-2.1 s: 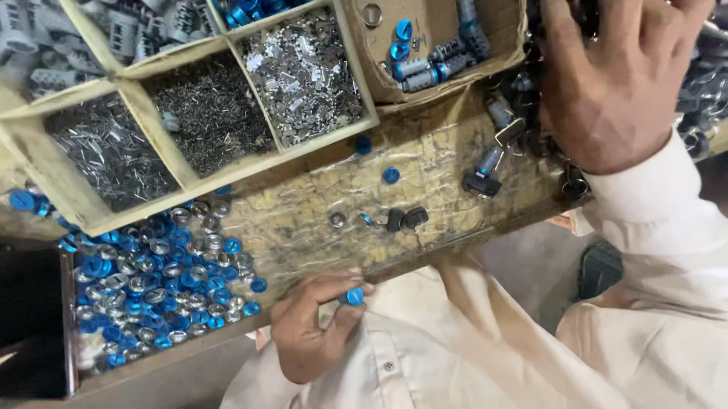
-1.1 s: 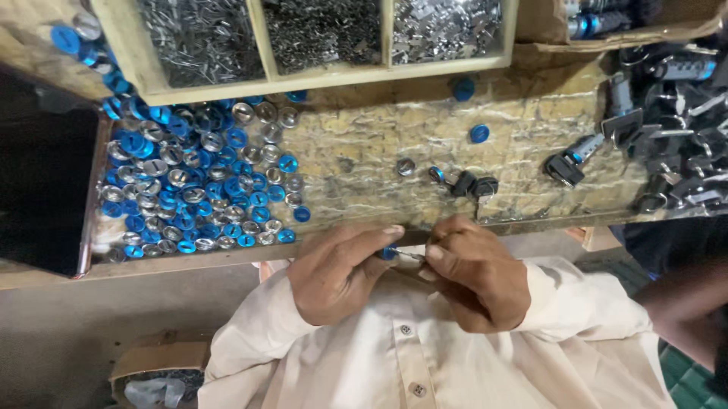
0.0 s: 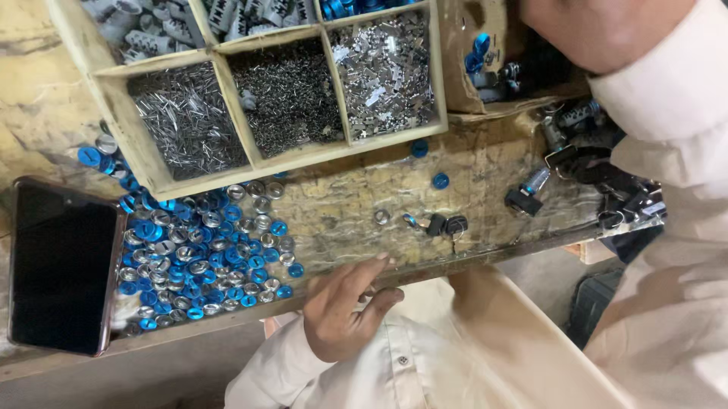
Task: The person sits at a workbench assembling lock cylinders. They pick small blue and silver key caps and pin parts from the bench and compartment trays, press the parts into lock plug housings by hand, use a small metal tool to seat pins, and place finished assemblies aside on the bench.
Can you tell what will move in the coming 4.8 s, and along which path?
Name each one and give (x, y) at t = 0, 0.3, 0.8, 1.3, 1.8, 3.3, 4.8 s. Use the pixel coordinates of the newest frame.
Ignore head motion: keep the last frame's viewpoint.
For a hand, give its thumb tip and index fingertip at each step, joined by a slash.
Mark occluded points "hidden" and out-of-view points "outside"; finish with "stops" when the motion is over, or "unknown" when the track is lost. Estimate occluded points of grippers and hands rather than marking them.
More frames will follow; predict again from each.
grey slotted lock cylinder: hidden hidden (342, 329) (348, 319) (385, 289) (356, 286) (367, 277)
pair of black-headed keys on a ring: (446, 226) (446, 226) (446, 226) (438, 238) (440, 295) (420, 278) (384, 274)
blue and silver slotted cap: (409, 219) (409, 219) (409, 219) (402, 221) (367, 206) stops
blue and silver slotted cap: hidden hidden hidden (315, 306) (366, 286) (361, 272) (364, 256)
left hand: (401, 295)/(380, 259) (398, 299)/(380, 268) (327, 314)/(362, 314) (328, 325)/(350, 308) (392, 300)/(378, 264) (364, 289)/(355, 269) (365, 284)/(355, 264)
right hand: (529, 54)/(525, 29) (516, 69)/(521, 30) (455, 262)/(481, 231) (445, 240)/(452, 228) (450, 305)/(435, 296) (424, 289)/(432, 271) (386, 289)/(392, 276)

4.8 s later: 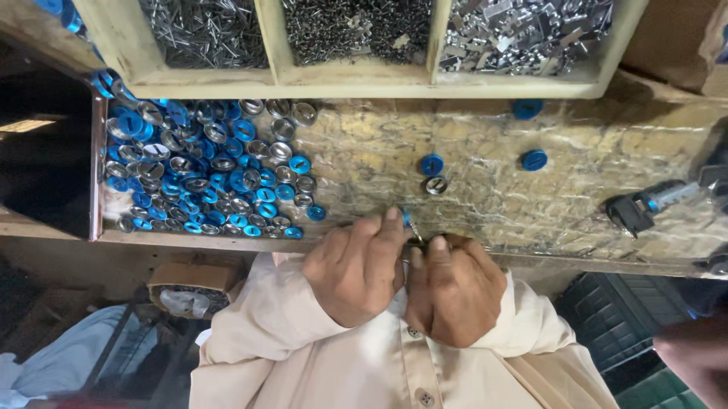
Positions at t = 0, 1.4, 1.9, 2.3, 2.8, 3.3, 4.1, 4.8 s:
grey slotted lock cylinder: (397, 225) (433, 267) (405, 236) (417, 228) (403, 229) (403, 229) (442, 279) (441, 296)
pair of black-headed keys on a ring: (423, 245) (540, 202) stops
blue and silver slotted cap: (406, 218) (508, 194) stops
left hand: (392, 234)/(389, 211) (416, 288)/(411, 251) (400, 237)/(393, 225) (409, 235)/(406, 216) (424, 315)/(425, 304) (394, 289)/(400, 288) (394, 293)/(399, 291) (420, 301)/(407, 296)
right hand: (415, 248)/(429, 241) (432, 261)/(443, 250) (454, 219)/(435, 177) (468, 193)/(466, 178) (442, 307)/(455, 322) (441, 288)/(451, 261) (448, 280)/(448, 260) (447, 295)/(445, 273)

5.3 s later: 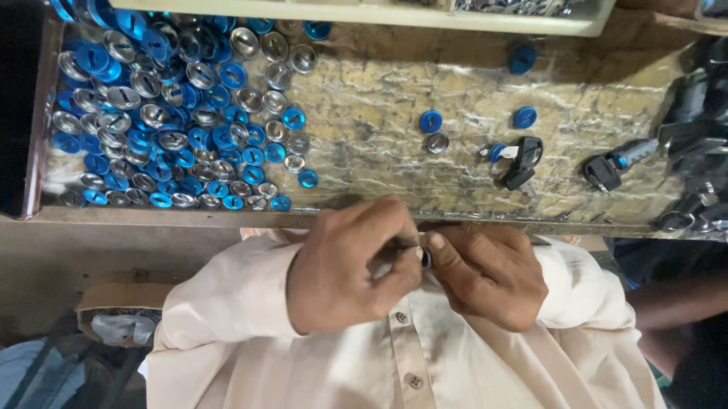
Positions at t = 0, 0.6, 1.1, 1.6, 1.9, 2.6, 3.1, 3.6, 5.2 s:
grey slotted lock cylinder: (424, 257) (412, 239) (424, 241) (432, 257) (439, 254) (447, 247) (433, 248) (429, 263) (421, 209)
left hand: (423, 257)/(414, 244) (396, 255)/(396, 238) (401, 243)/(403, 234) (408, 231)/(416, 230) (411, 242)/(413, 240) (412, 245)/(413, 242) (385, 245)/(391, 244) (408, 270)/(397, 266) (414, 222)/(414, 222)
right hand: (444, 255)/(443, 246) (431, 252)/(435, 229) (450, 246)/(445, 223) (439, 248)/(443, 229) (438, 239)/(443, 225) (442, 244)/(445, 224) (439, 250)/(442, 229) (423, 265)/(439, 244) outside

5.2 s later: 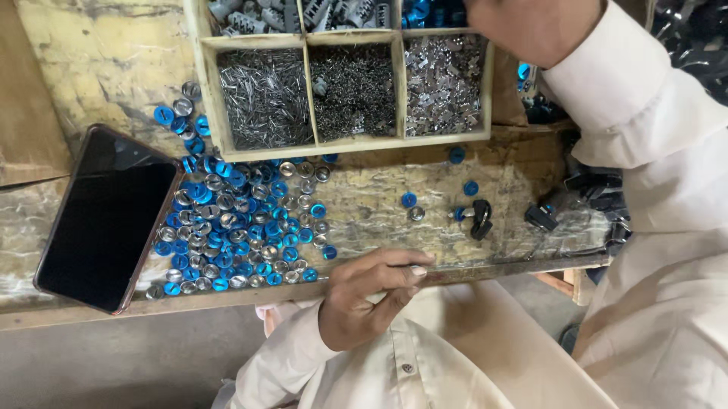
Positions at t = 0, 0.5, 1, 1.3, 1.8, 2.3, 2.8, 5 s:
grey slotted lock cylinder: (414, 274) (387, 280) (410, 291) (403, 311) (413, 328) (406, 288) (387, 282) (551, 176)
black-headed keys on a ring: hidden hidden hidden hidden hidden hidden (435, 292) (580, 184)
blue and silver slotted cap: hidden (432, 275) (416, 290) (406, 311) (415, 327) (407, 287) (391, 282) (564, 178)
left hand: (411, 286)/(410, 285) (390, 287)/(383, 282) (391, 297)/(400, 272) (401, 318)/(387, 269) (411, 316)/(413, 301) (403, 292)/(406, 275) (387, 288)/(393, 267) (409, 282)/(401, 254)
right hand: (499, 3)/(488, 2) (455, 287)/(439, 263) (429, 297)/(430, 275) (418, 310)/(420, 304) (598, 200)/(611, 181) unknown

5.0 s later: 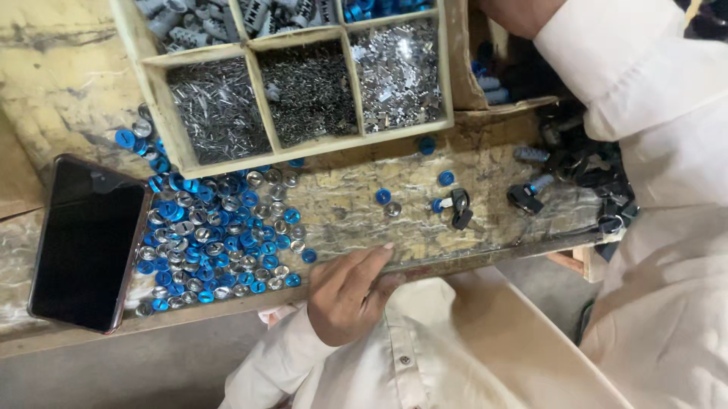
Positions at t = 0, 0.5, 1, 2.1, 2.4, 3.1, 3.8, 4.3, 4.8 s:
grey slotted lock cylinder: hidden hidden hidden (376, 282) (376, 278) (369, 274) (361, 273) (379, 280) (383, 289)
pair of black-headed keys on a ring: (461, 209) (461, 209) (461, 209) (478, 222) (473, 209) (474, 216) (452, 227) (495, 228) (447, 305)
blue and silver slotted cap: (437, 206) (437, 206) (437, 206) (446, 216) (439, 196) (411, 160) stops
blue and silver slotted cap: hidden hidden hidden (381, 281) (379, 277) (371, 271) (363, 272) (381, 278) (385, 287)
left hand: (399, 276)/(386, 249) (404, 276)/(391, 247) (394, 277)/(382, 247) (380, 287)/(376, 265) (380, 282)/(370, 262) (379, 278)/(367, 255) (374, 277)/(358, 256) (389, 287)/(376, 264) (394, 290)/(373, 277)

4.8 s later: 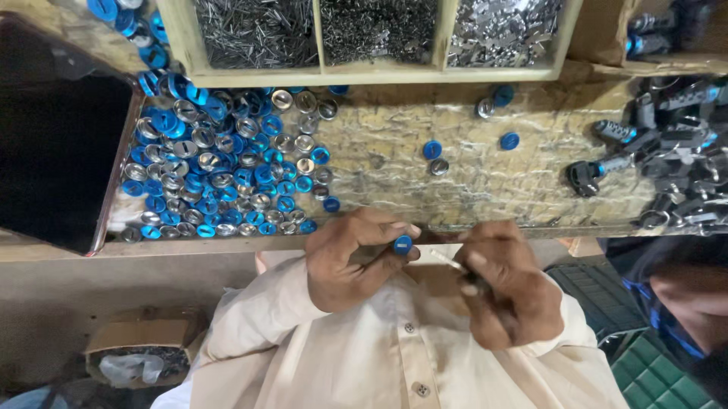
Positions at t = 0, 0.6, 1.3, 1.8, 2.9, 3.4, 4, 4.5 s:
grey slotted lock cylinder: (400, 245) (400, 240) (399, 246) (401, 240) (394, 224) (398, 257) (417, 263) (402, 273)
pair of black-headed keys on a ring: (473, 277) (485, 255) (445, 257) (449, 251) (416, 245) (507, 189) (526, 191) (526, 191)
blue and silver slotted cap: (403, 244) (402, 239) (402, 245) (405, 239) (403, 218) (481, 186) stops
left hand: (410, 248)/(393, 232) (410, 248)/(391, 228) (408, 248)/(389, 232) (390, 243)/(391, 228) (390, 240)/(386, 217) (383, 255)/(384, 225) (397, 282)/(383, 250) (402, 268)/(404, 261)
right hand: (466, 277)/(471, 254) (483, 257)/(493, 231) (442, 263)/(447, 242) (468, 259)/(456, 239) (390, 274)/(415, 247) (489, 220)/(507, 198) (440, 265)/(439, 240) (550, 179)/(555, 148)

